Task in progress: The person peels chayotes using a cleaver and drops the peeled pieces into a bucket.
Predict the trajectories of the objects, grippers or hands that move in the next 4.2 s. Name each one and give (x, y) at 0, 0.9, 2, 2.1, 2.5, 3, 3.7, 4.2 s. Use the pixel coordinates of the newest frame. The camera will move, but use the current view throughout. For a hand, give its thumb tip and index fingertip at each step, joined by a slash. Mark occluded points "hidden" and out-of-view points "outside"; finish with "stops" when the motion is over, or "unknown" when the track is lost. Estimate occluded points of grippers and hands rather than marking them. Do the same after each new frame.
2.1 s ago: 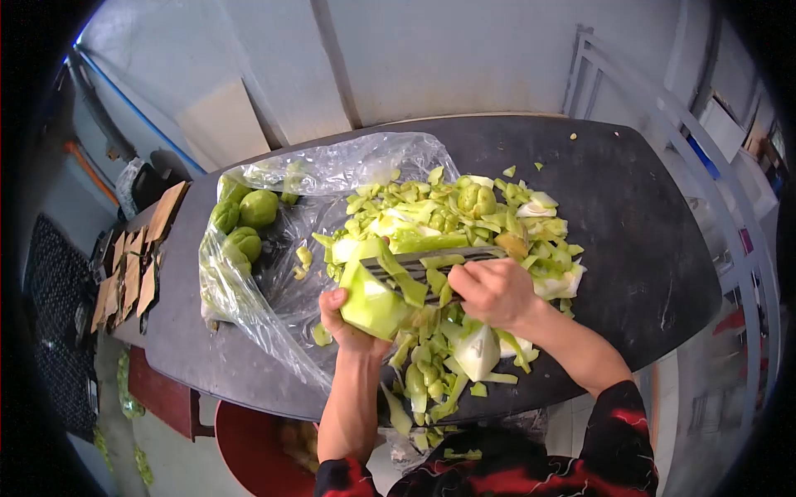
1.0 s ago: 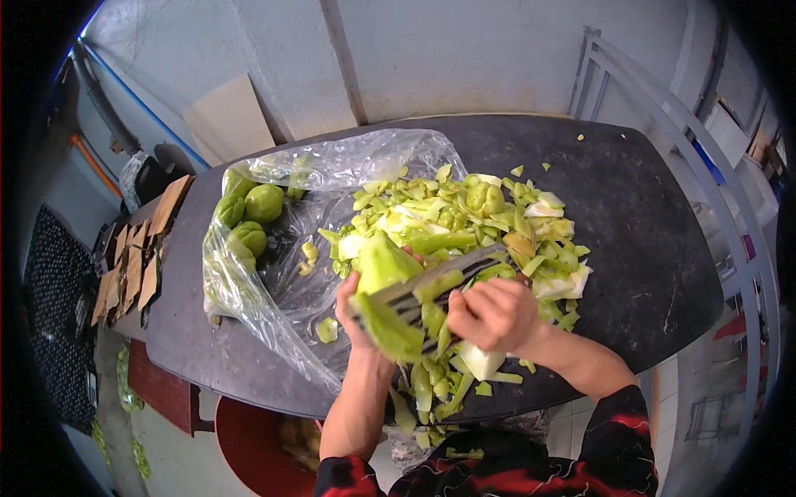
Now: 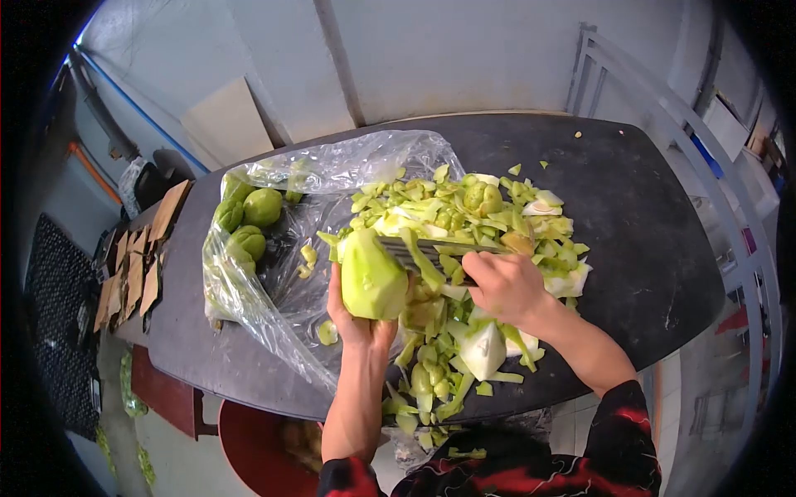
peeled pale green chayote: (372, 277) (379, 272) (370, 270) (371, 271) (364, 283) (388, 296) (387, 295) (369, 277)
cleaver with striped blade: (435, 257) (419, 311) (417, 303) (417, 304) (428, 290) (437, 258) (450, 245) (409, 313)
left hand: (327, 266)/(360, 243) (339, 278)/(380, 250) (322, 272)/(372, 245) (332, 272)/(375, 249) (326, 276)/(364, 245) (343, 287)/(387, 256) (338, 284)/(391, 250) (327, 271)/(372, 250)
right hand: (477, 276)/(479, 272) (467, 301)/(476, 310) (458, 295)/(463, 303) (455, 299)/(460, 306) (463, 287)/(464, 289) (468, 274)/(472, 279) (477, 258)/(478, 256) (455, 309)/(456, 310)

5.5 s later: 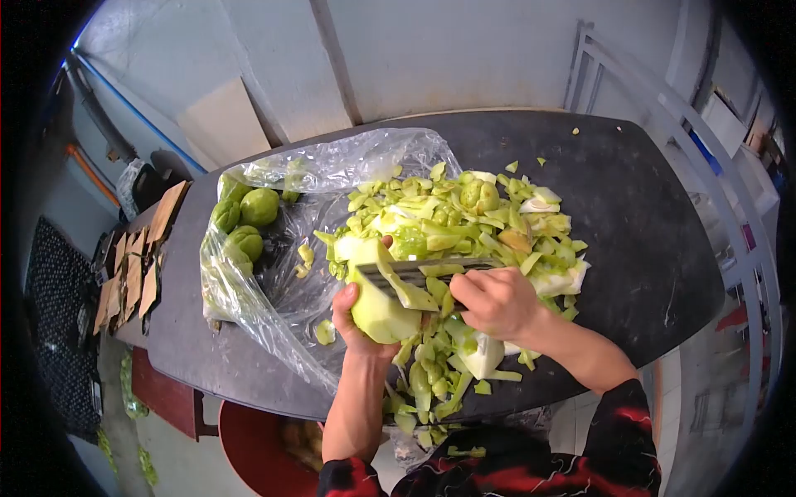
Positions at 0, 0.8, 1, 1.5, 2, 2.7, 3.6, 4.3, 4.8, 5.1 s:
peeled pale green chayote: (382, 298) (361, 274) (364, 274) (357, 278) (367, 275) (381, 294) (368, 275) (362, 283) (389, 292) (364, 276)
cleaver with striped blade: (423, 281) (411, 309) (407, 310) (422, 289) (413, 302) (432, 269) (406, 309) (421, 286) (443, 244) (435, 252)
left hand: (349, 288)/(387, 242) (321, 275)/(369, 246) (325, 272)/(374, 252) (320, 273)/(357, 247) (332, 271)/(371, 247) (340, 279)/(380, 254) (330, 272)/(378, 247) (324, 272)/(362, 244) (344, 276)/(392, 244) (322, 268)/(351, 243)
right hand: (464, 288)/(467, 295) (454, 304)/(455, 304) (450, 305)/(450, 306) (457, 285)/(459, 288) (456, 302)/(458, 301) (468, 272)/(471, 279) (450, 305)/(452, 308) (468, 291)/(466, 294) (479, 263)/(478, 262) (476, 263)/(479, 264)

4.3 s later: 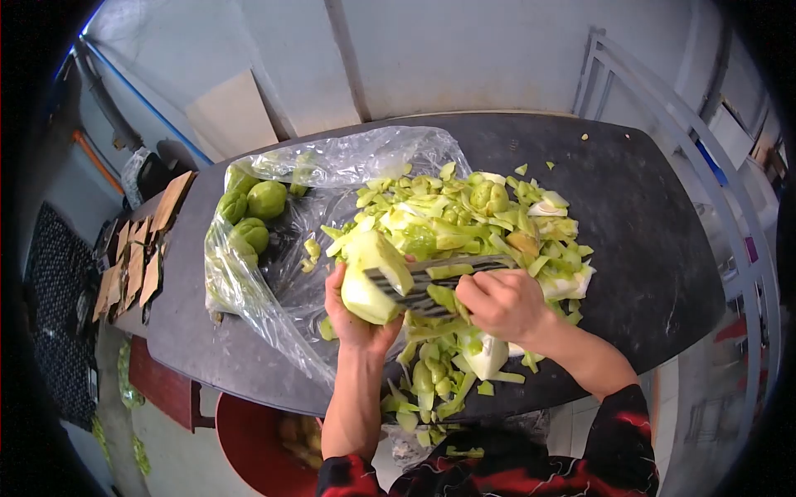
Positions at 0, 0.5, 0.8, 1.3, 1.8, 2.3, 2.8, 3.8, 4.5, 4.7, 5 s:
peeled pale green chayote: (371, 280) (402, 289) (373, 272) (386, 267) (375, 269) (395, 268) (411, 284) (394, 268) (411, 290) (402, 268) (407, 288)
cleaver with striped blade: (430, 285) (453, 244) (446, 251) (425, 303) (435, 283) (436, 293) (458, 241) (434, 300) (455, 249) (435, 302) (455, 246)
left hand: (333, 267)/(372, 240) (354, 271)/(403, 241) (331, 263)/(361, 238) (354, 268)/(391, 245) (351, 271)/(375, 246) (362, 286)/(392, 258) (381, 287)/(415, 252) (353, 281)/(393, 253) (379, 291)/(413, 253) (369, 283)/(401, 256) (376, 288)/(414, 255)
right hand: (478, 291)/(475, 294) (489, 263)/(487, 262) (485, 264)/(489, 265) (459, 299)/(465, 305) (472, 281)/(476, 288) (474, 288)/(482, 294) (492, 248)/(495, 250) (468, 300)/(488, 307) (488, 256)/(495, 261) (475, 293)/(485, 295) (492, 255)/(495, 256)

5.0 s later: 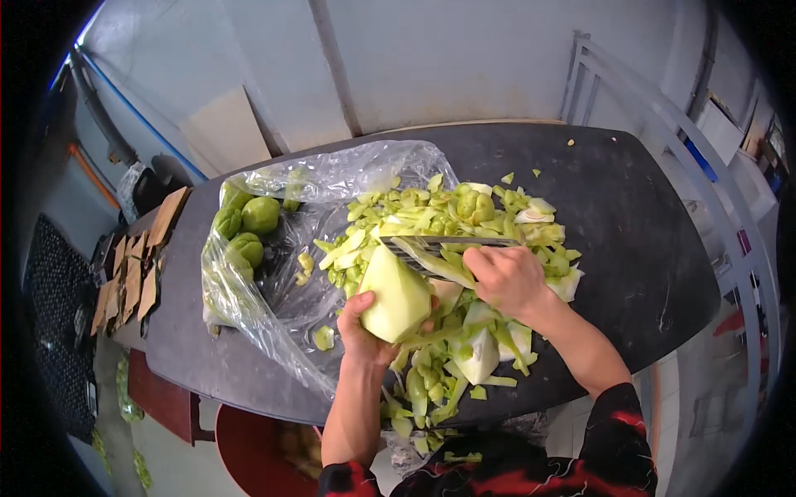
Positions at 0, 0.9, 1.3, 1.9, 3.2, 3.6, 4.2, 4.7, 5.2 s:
peeled pale green chayote: (393, 296) (335, 276) (336, 288) stops
cleaver with striped blade: (440, 255) (441, 254) (458, 245) (467, 246) (476, 263) (478, 262) (484, 271) (476, 269) (477, 261)
left hand: (365, 296)/(402, 265) (339, 277)/(310, 256) (440, 323)/(467, 269) (432, 313)/(465, 273) (411, 282)/(457, 234) (385, 299)/(382, 244) (388, 358)/(372, 326) stops
right hand: (476, 262)/(479, 263) (486, 291)/(471, 267) (487, 274)/(488, 265) (499, 273)/(490, 260) (506, 274)/(501, 269) (514, 278)/(512, 265) (512, 282)/(508, 255) (509, 277)/(504, 253) (514, 272)/(505, 248)

